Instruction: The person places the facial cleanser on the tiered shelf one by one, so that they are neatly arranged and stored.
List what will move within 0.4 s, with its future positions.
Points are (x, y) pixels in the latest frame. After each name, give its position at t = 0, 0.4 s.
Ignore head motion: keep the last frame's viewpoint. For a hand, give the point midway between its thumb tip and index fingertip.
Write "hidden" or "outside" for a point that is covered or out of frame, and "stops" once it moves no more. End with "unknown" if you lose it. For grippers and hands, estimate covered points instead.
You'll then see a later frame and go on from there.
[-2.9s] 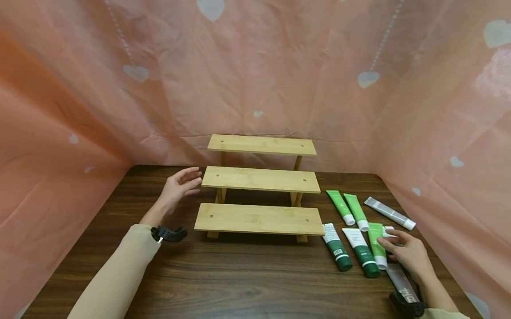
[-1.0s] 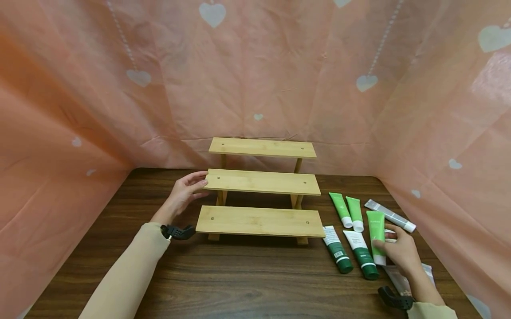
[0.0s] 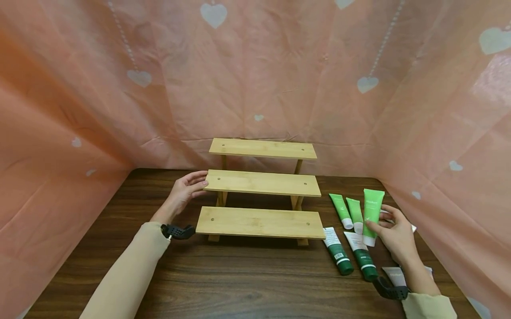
light green cleanser tube: (371, 215) (358, 204)
right hand: (377, 213) (365, 202)

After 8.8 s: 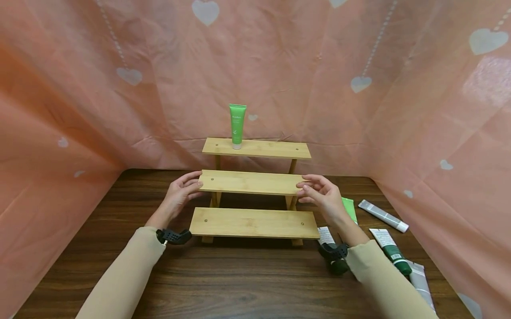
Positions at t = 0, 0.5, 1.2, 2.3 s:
right hand: (308, 182) (322, 188) (346, 192) (367, 203)

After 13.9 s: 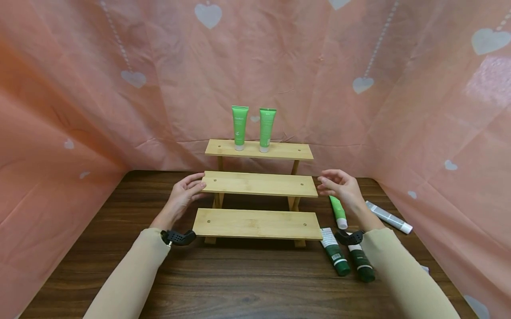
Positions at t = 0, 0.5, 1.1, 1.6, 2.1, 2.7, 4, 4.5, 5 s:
light green cleanser tube: (338, 211) (338, 211) (338, 211) (338, 211) (338, 211) (336, 211) (341, 194) (342, 181) (337, 171)
right hand: (326, 177) (337, 182) (347, 194) (349, 203) (347, 207) (341, 208) (348, 191) (348, 181) (342, 170)

